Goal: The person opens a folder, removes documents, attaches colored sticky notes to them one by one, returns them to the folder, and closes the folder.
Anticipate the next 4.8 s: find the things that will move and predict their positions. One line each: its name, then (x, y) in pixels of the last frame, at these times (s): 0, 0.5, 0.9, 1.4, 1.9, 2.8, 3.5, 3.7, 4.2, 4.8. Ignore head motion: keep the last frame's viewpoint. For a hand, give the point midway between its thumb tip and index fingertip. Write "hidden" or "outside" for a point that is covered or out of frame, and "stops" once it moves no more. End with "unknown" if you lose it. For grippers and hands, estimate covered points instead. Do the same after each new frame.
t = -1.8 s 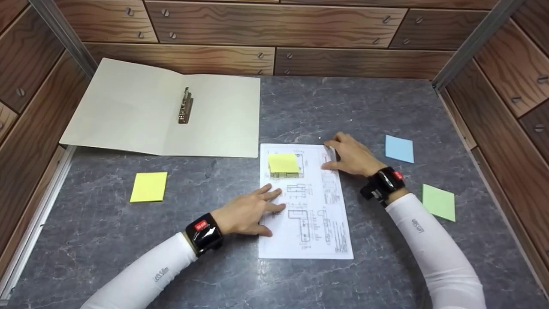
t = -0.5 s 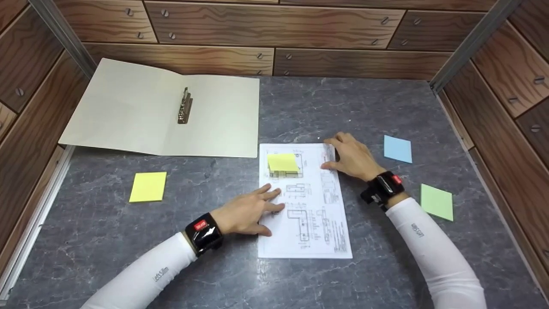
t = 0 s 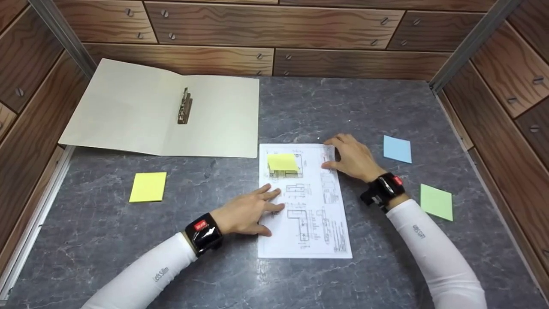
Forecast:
stapled technical drawing document: (305, 201) (305, 199) (305, 198) (304, 199) (303, 201) (300, 203) (293, 197) (290, 197) (281, 197) (281, 196)
left hand: (287, 223) (286, 223) (287, 223) (288, 219) (298, 193) (297, 192) (261, 185) (244, 184) (213, 182) (196, 176)
right hand: (329, 158) (335, 150) (336, 174) (333, 185) (320, 184) (309, 190) (327, 191) (328, 195) (331, 200) (339, 199)

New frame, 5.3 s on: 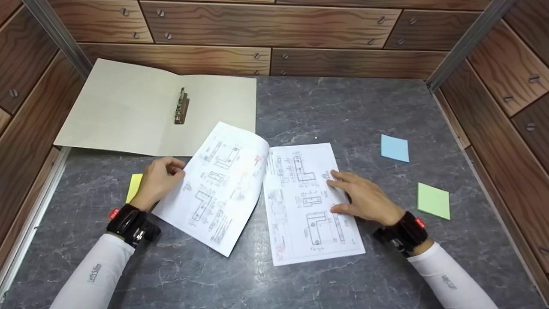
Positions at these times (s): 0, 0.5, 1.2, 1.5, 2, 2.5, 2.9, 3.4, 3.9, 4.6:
left hand: (194, 172) (204, 170) (250, 192) (272, 209) (287, 227) (288, 230) (289, 230) (289, 230) (289, 230) (285, 222)
right hand: (336, 199) (333, 199) (352, 177) (368, 160) (380, 148) (395, 152) (397, 152) (400, 151) (403, 149) (391, 142)

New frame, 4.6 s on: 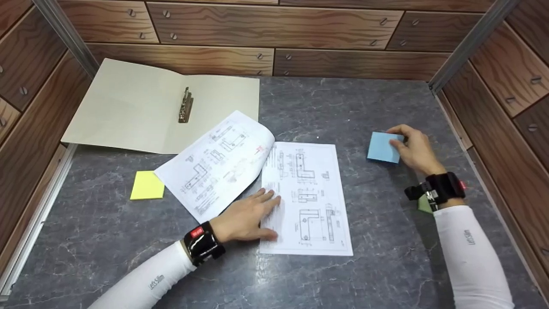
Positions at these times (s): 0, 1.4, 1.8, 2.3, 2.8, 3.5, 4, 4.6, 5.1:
blue sticky note pad: (384, 148) (318, 168) (306, 175) (301, 175) (296, 167) (298, 178) (294, 176) stops
left hand: (287, 220) (296, 172) (301, 174) (295, 175) (289, 172) (295, 177) stops
right hand: (392, 142) (325, 163) (312, 170) (315, 166) (320, 167) (315, 169) (315, 169) (298, 194) (299, 190)

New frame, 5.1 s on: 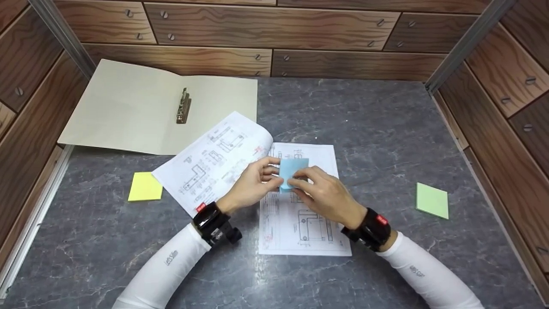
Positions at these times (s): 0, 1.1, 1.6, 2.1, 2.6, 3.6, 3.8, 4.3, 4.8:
blue sticky note pad: (292, 173) (291, 172) (291, 186) (289, 190) (289, 191) (283, 188) (279, 189) (252, 190) (206, 193)
single blue sticky note: hidden (294, 174) (294, 172) (295, 177) (300, 176) (308, 169) (310, 166) (322, 164) (324, 165)
left hand: (291, 175) (294, 180) (293, 181) (291, 185) (290, 186) (282, 187) (278, 189) (252, 188) (207, 191)
right hand: (298, 190) (300, 188) (304, 184) (307, 179) (312, 175) (325, 167) (328, 165) (339, 162) (340, 164)

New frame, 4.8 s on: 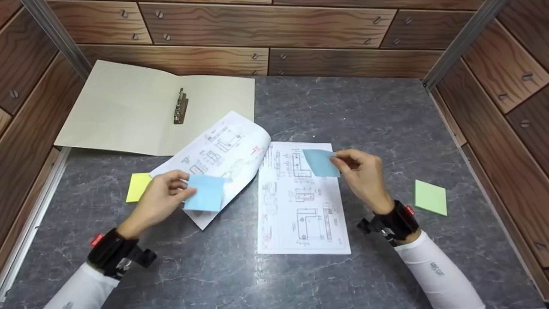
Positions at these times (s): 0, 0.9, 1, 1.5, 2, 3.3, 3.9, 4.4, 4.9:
blue sticky note pad: (204, 193) (137, 221) stops
single blue sticky note: (322, 163) (323, 164) (324, 164) (322, 168) (321, 166) (314, 162) (313, 157) (312, 149) (310, 155)
left hand: (205, 191) (141, 216) (140, 218) (141, 216) (150, 206) (295, 219) (296, 225) (296, 225) unknown
right hand: (338, 163) (339, 164) (339, 164) (337, 167) (336, 166) (330, 168) (329, 163) (324, 152) (322, 152)

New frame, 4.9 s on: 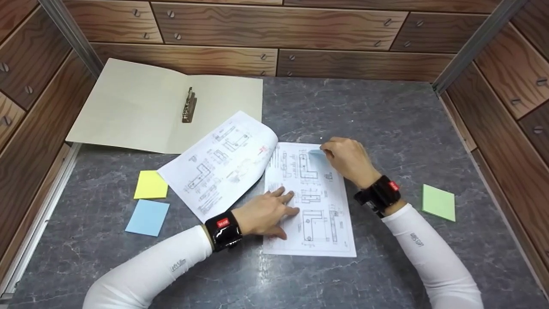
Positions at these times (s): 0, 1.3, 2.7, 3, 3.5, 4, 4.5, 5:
single blue sticky note: (317, 156) (316, 161) (313, 161) (314, 167) (314, 168) (318, 167) stops
right hand: (329, 154) (324, 174) (319, 176) (318, 174) (316, 173) (322, 173) (331, 172) (338, 172)

